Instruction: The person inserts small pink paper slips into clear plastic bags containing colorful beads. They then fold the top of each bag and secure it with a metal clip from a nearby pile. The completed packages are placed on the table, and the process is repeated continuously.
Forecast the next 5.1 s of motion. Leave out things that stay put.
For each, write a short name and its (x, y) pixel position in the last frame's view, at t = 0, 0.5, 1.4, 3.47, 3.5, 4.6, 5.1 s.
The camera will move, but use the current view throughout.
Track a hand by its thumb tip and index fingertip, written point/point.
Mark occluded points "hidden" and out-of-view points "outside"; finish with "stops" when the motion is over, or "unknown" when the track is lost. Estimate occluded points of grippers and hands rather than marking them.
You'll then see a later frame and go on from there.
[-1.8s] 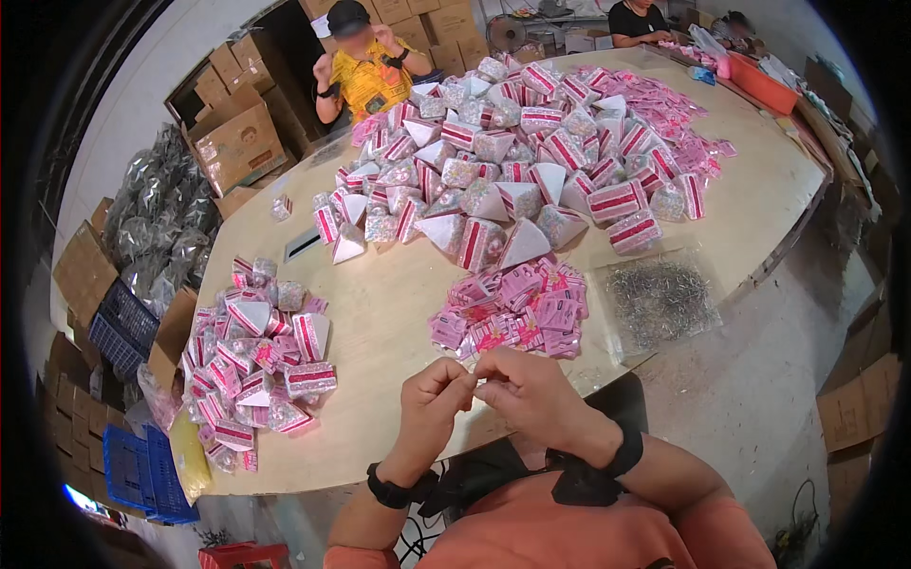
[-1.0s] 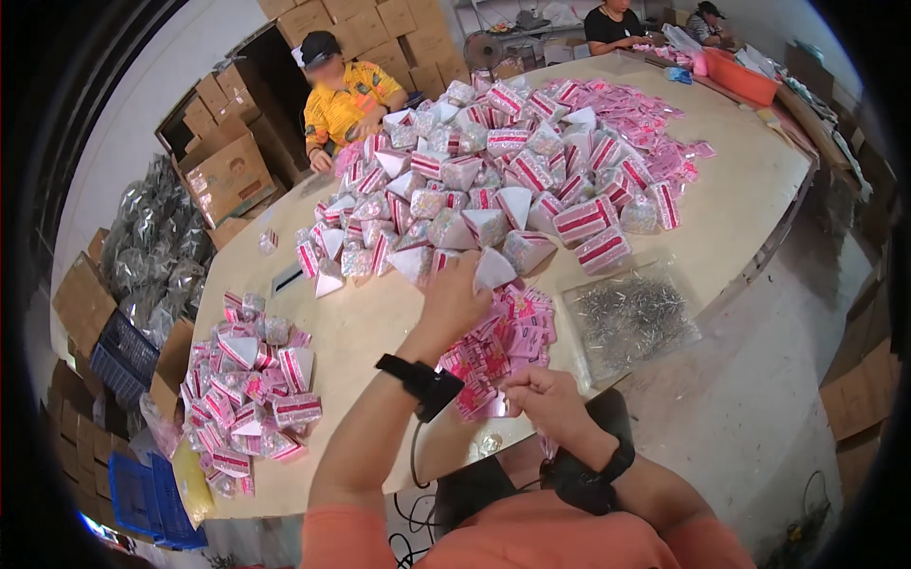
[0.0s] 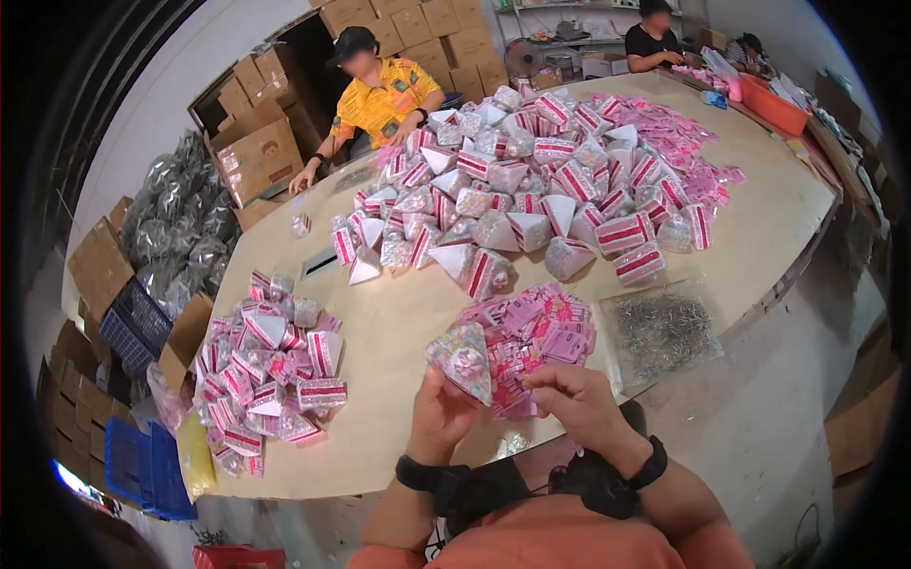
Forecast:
bagged cake-slice bead package: (463, 360) (451, 384) (460, 377) (464, 375) (464, 376) (444, 387) (437, 391)
pink paper tag: (521, 404) (516, 405) (505, 407) (501, 404) (501, 404) (488, 411) (478, 415)
left hand: (426, 363)/(461, 329) (435, 405)/(449, 341) (467, 403)/(443, 339) (484, 405)/(439, 343) (483, 404)/(439, 344) (472, 400)/(433, 354) (460, 405)/(426, 360)
right hand: (535, 395)/(526, 386) (500, 408)/(492, 391) (515, 404)/(510, 390) (517, 387)/(512, 386) (516, 387)/(513, 386) (499, 399)/(496, 392) (493, 399)/(492, 399)

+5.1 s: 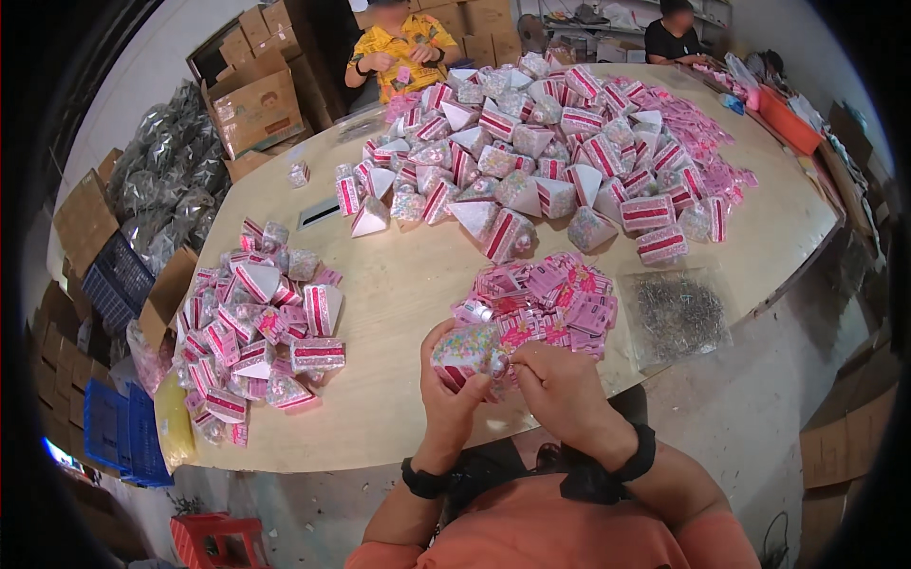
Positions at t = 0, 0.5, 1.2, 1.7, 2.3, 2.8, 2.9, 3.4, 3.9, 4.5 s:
bagged cake-slice bead package: (468, 356) (473, 355) (368, 331) (220, 304) hidden hidden hidden hidden hidden hidden
pink paper tag: (504, 384) (504, 390) (409, 325) hidden hidden hidden hidden hidden hidden hidden
pink paper tag: hidden hidden hidden hidden hidden (475, 310) (469, 313) (467, 312) (474, 306) (493, 302)
small metal clip: hidden hidden hidden hidden hidden hidden hidden hidden (672, 304) (597, 326)
left hand: (488, 373)/(446, 321) (491, 375)/(460, 322) (344, 319)/(361, 304) (220, 290)/(220, 289) (428, 339)/(431, 325) (475, 328)/(459, 302) (468, 323)/(454, 302) (450, 308)/(447, 310) (461, 307)/(459, 312) (486, 315)/(495, 295)
right hand: (521, 368)/(520, 367) (517, 371)/(511, 344) (559, 360)/(556, 356) (678, 305)/(676, 302) (672, 317)/(672, 314) (682, 303)/(684, 306) (684, 297)/(686, 303) (676, 298)/(681, 300) (683, 291)/(683, 294) (601, 321)/(603, 322)

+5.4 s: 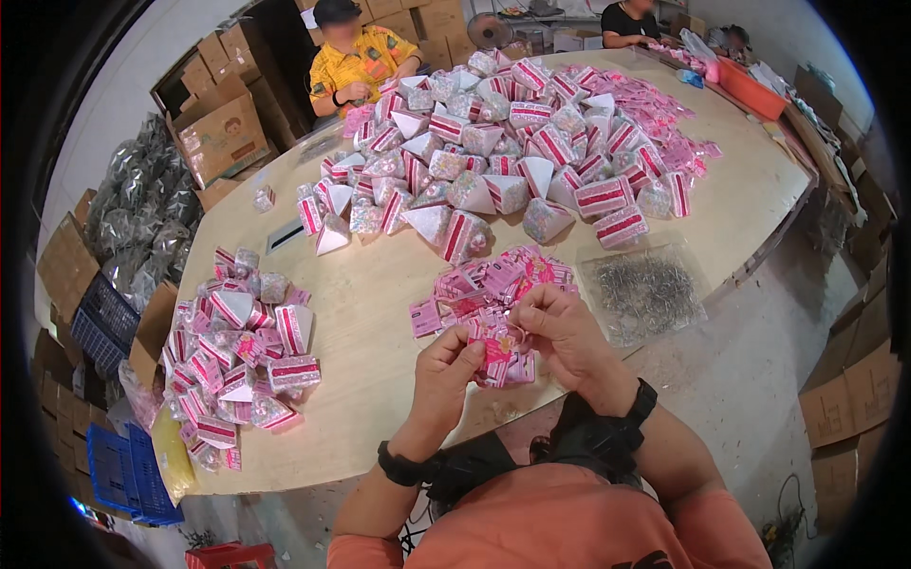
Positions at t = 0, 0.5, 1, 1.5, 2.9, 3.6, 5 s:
bagged cake-slice bead package: (427, 222) (427, 222) (427, 222) (427, 222) (427, 222) (427, 222) (418, 313)
pink paper tag: (494, 344) (501, 366) (525, 365) (527, 386) (500, 391) (555, 386) (552, 400)
small metal clip: (512, 316) (510, 327) (524, 325) (502, 349) (497, 380) hidden hidden
left hand: (479, 341)/(488, 337) (494, 361)/(498, 343) (484, 365)/(484, 342) (500, 359)/(494, 359) (492, 379)/(490, 394) (457, 269)/(451, 276) (368, 320)/(410, 293)
right hand: (523, 310)/(525, 312) (534, 298)/(528, 304) (540, 295)/(540, 299) (510, 341)/(511, 340) (504, 393)/(501, 378) (544, 350)/(535, 350) (537, 361)/(527, 359)

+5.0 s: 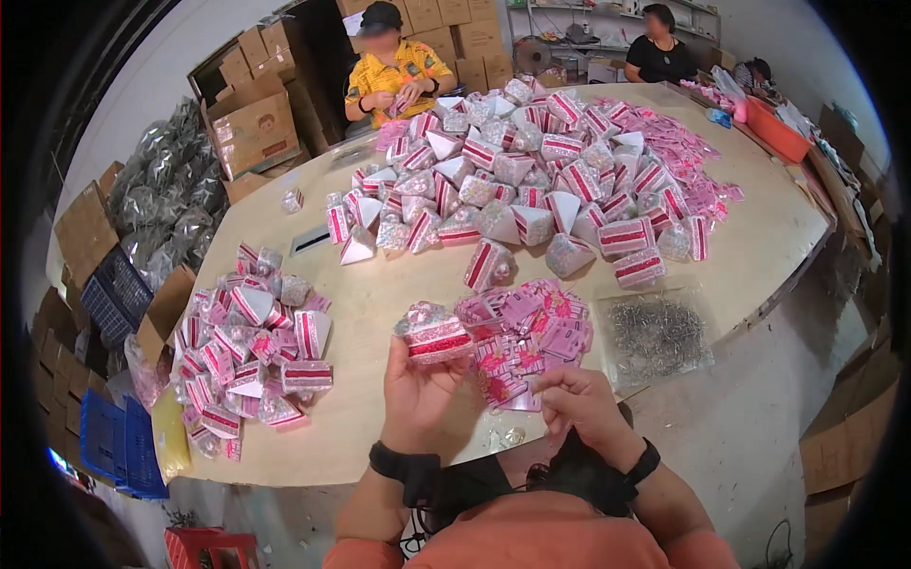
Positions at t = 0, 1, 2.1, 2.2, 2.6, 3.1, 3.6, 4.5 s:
bagged cake-slice bead package: (434, 334) (436, 388) (439, 388) (441, 387) (445, 384) (452, 378) (458, 380) (205, 317)
pink paper tag: (555, 431) (479, 406) (480, 399) (482, 399) (483, 399) (490, 396) (510, 407) hidden
left hand: (384, 336)/(428, 315) (450, 410)/(411, 338) (470, 412)/(412, 341) (471, 410)/(413, 343) (479, 406)/(416, 340) (477, 397)/(419, 341) (490, 403)/(441, 344) (218, 321)/(192, 312)
right hand: (545, 392)/(535, 389) (487, 410)/(476, 388) (494, 394)/(488, 380) (495, 396)/(489, 381) (497, 396)/(491, 378) (500, 392)/(501, 380) (496, 380)/(497, 358) (652, 328)/(650, 322)

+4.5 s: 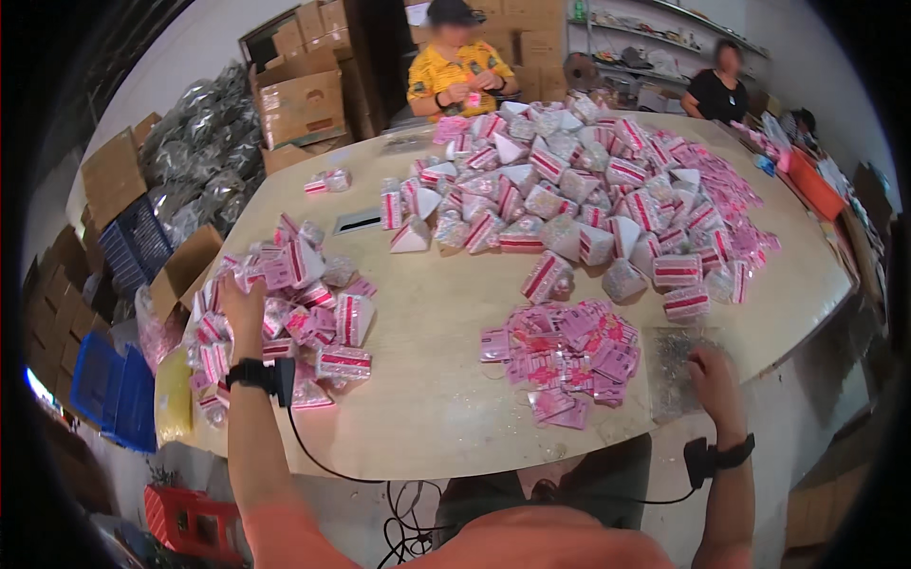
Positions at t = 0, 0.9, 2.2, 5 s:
pink paper tag: hidden hidden (532, 324) (587, 419)
left hand: (254, 284)/(227, 270) (469, 386)/(472, 355) (531, 355)/(530, 336) (573, 386)/(567, 390)
right hand: (696, 364)/(695, 359) (704, 364)/(706, 357) (708, 349)/(707, 351) (592, 382)/(585, 386)

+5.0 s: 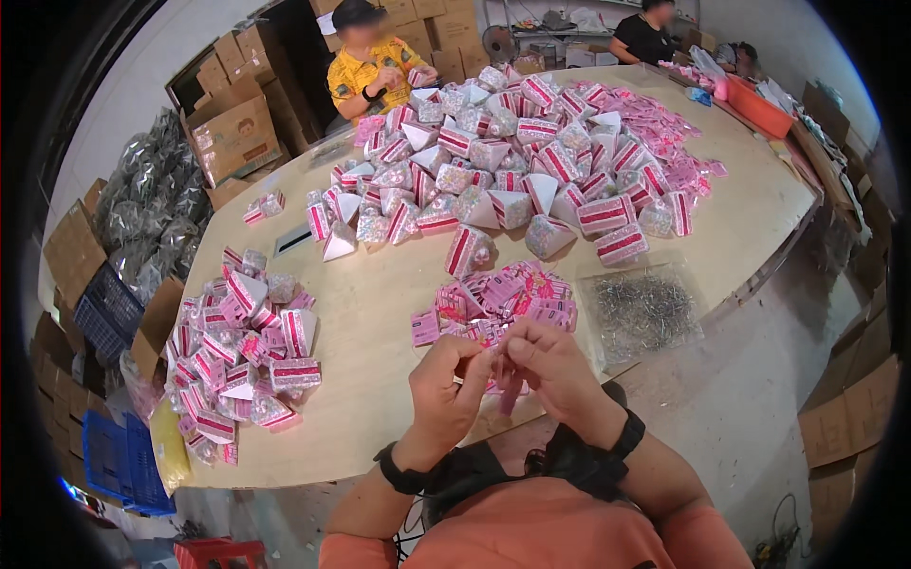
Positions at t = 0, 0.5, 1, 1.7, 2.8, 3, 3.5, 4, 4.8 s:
bagged cake-slice bead package: (468, 252) (468, 252) (468, 252) (468, 252) (487, 246) (488, 248) (436, 267) (423, 343) (425, 347)
pink paper tag: (510, 384) (538, 403) (539, 412) hidden (561, 407) (560, 406) (558, 404) (474, 382) (464, 387)
left hand: (485, 353)/(481, 359) (502, 366)/(490, 324) (496, 401)/(495, 362) (480, 364)/(479, 382) (491, 263)/(468, 235) (488, 267)/(467, 230) (443, 292)/(416, 262) (440, 370)/(396, 322) (463, 378)/(388, 335)
right hand: (506, 346)/(502, 351) (503, 349)/(503, 362) (494, 371)/(499, 385) (489, 381)/(492, 370) (545, 365)/(543, 363) (545, 366)/(543, 364) (544, 365)/(540, 365) (489, 375)/(481, 363) (472, 377)/(466, 365)

